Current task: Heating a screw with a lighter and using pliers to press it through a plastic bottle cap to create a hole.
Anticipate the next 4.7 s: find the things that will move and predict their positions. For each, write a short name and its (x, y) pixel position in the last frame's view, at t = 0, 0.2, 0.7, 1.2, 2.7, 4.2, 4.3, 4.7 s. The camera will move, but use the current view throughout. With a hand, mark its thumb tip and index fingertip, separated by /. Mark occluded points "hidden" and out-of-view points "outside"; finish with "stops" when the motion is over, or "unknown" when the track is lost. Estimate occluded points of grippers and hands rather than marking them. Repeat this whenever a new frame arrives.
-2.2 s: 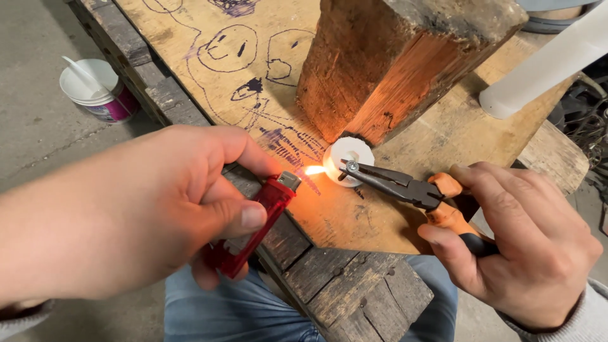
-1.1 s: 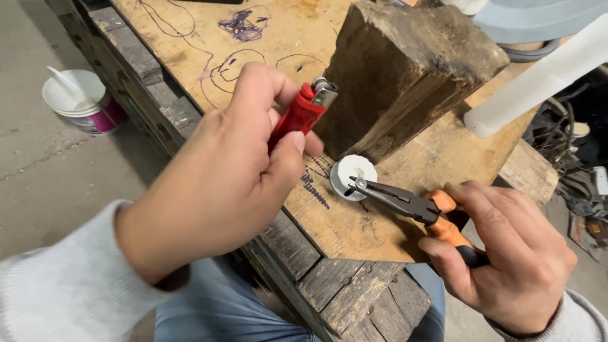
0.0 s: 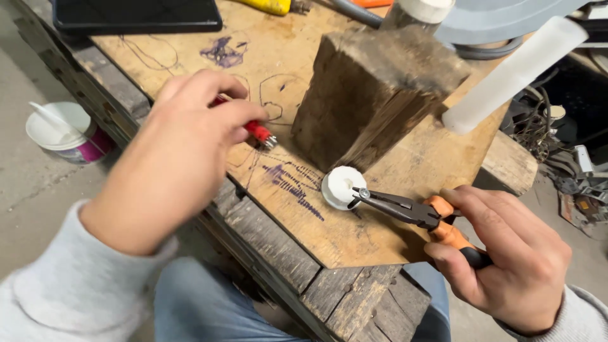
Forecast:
orange-handled needle-nose pliers: (426, 217) (432, 214) (441, 210) (450, 207) (413, 192) stops
small metal screw: (361, 196) (369, 193) (374, 196) (383, 197) (349, 196) stops
left hand: (246, 129)/(265, 114) (263, 166)/(290, 126) (327, 224)/(352, 186) (326, 228)/(355, 200) (340, 213)/(346, 197) (335, 211)/(344, 191) stops
right hand: (430, 238)/(452, 198) (440, 237)/(457, 197) (453, 239)/(466, 192) (462, 235)/(473, 188) (424, 216)/(436, 165) stops

